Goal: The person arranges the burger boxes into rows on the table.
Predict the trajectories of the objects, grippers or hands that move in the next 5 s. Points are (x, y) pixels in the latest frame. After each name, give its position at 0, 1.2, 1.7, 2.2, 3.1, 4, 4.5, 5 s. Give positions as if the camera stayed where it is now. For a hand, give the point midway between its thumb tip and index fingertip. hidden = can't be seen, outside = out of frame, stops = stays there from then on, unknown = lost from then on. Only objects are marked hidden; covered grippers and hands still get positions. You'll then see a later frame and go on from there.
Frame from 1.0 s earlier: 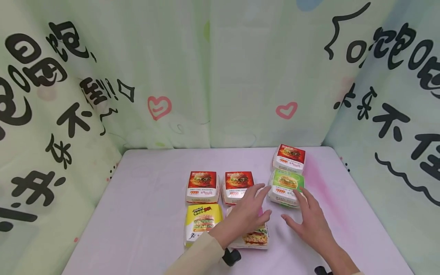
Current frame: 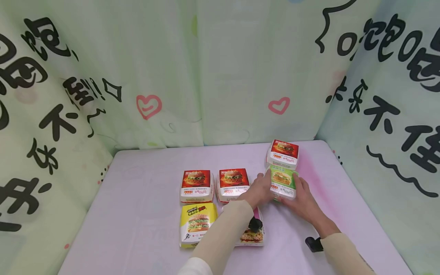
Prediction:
green burger box: (283, 183) (290, 187) (293, 194) (292, 204) (291, 217) (290, 225) stops
left hand: (277, 181) (286, 186) (288, 195) (286, 205) (291, 216) (292, 223) (291, 223) (291, 218)
right hand: (291, 184) (298, 189) (302, 196) (301, 205) (302, 218) (301, 226) (299, 227) (301, 211)

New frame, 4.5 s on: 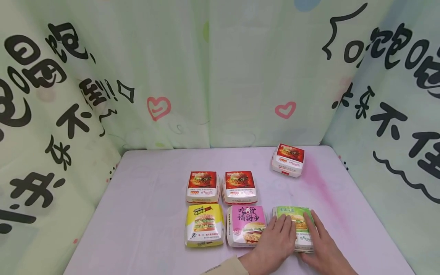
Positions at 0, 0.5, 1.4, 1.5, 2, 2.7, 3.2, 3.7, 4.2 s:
left hand: (296, 226) (297, 221) (278, 171) (277, 170) (282, 167) (285, 165) (286, 163) (286, 167) (286, 168)
right hand: (304, 230) (307, 214) (303, 167) (303, 166) (300, 166) (298, 160) stops

